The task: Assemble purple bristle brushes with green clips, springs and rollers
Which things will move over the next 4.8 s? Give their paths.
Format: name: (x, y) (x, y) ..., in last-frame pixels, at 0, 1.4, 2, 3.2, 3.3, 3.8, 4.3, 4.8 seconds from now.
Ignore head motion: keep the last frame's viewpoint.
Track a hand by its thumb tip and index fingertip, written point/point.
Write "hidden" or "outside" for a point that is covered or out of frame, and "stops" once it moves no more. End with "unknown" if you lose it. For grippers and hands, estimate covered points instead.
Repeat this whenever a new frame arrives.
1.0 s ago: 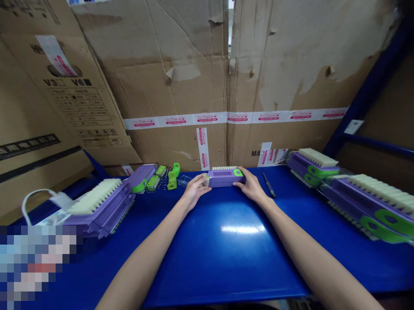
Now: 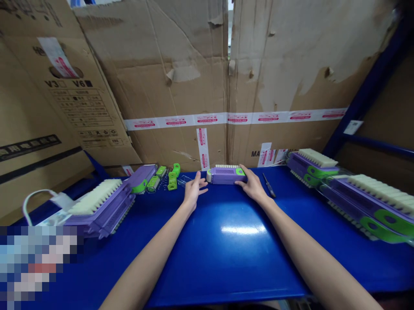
clear plastic cover: (184, 180) (199, 179) (204, 179) (205, 179) (205, 179) (203, 179) stops
left hand: (202, 172)/(207, 180) (206, 184)/(195, 170) (203, 185)/(204, 168) (208, 187)/(203, 166) (209, 187)/(201, 166) (211, 189)/(201, 169) (212, 188)/(202, 172) (207, 180)/(201, 170)
right hand: (235, 181)/(238, 164) (237, 177)/(244, 163) (238, 176)/(247, 164) (234, 181)/(240, 166) (234, 181)/(239, 166) (232, 183)/(237, 167) stops

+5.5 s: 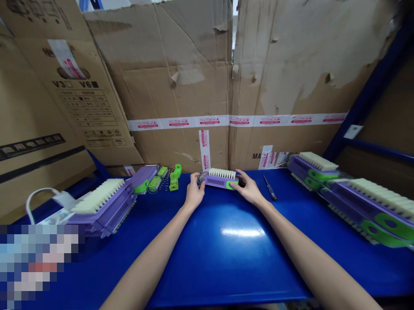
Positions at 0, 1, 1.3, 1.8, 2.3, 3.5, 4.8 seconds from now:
purple bristle brush with green clip: (221, 179) (216, 178) (218, 179) (218, 178) (218, 178) (215, 181) (143, 164)
left hand: (204, 181)/(201, 175) (215, 185)/(205, 173) (218, 188)/(207, 172) (215, 186)/(210, 179) (215, 187)/(211, 181) (220, 188)/(209, 173) (150, 164)/(132, 156)

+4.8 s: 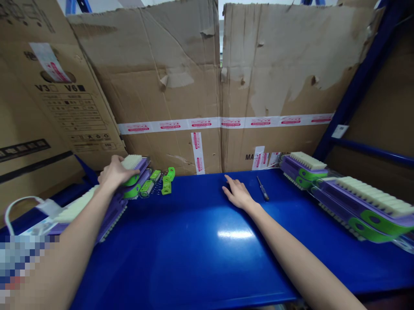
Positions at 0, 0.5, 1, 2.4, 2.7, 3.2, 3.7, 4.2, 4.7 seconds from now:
left hand: (141, 168)/(122, 160) (143, 170)/(123, 161) (137, 168)/(120, 160) (136, 170)/(118, 160) (136, 172)/(118, 162) (136, 176)/(119, 165) (138, 177)/(118, 165) (143, 175)/(120, 166) (142, 173)/(119, 165)

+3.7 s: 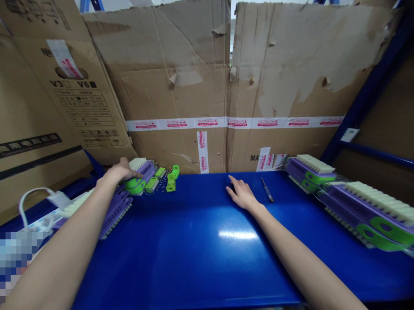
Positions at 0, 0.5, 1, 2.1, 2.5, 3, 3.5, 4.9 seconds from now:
purple bristle brush body: (89, 209) (89, 209) (89, 209) (94, 203) (129, 188) (199, 188) (217, 185) (217, 183)
left hand: (144, 174)/(125, 161) (149, 171)/(127, 162) (148, 169)/(125, 161) (120, 184)/(97, 183) (157, 177)/(138, 164) (210, 192)/(200, 175) (227, 193)/(222, 176) (211, 192)/(211, 177)

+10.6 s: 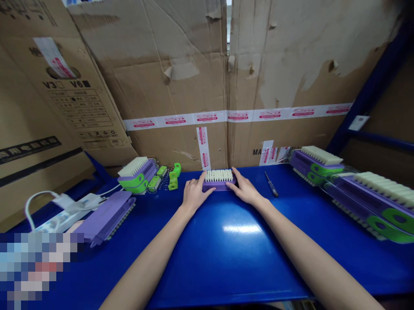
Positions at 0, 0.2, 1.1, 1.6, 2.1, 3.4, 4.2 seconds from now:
green plastic clip: (173, 181) (173, 181) (173, 181) (173, 181) (173, 181) (173, 181) (180, 175)
left hand: (214, 188)/(205, 172) (214, 187)/(203, 173) (214, 188)/(201, 174) (214, 188)/(202, 172) (214, 188)/(201, 174) (213, 188)/(200, 176) (185, 188)/(188, 183)

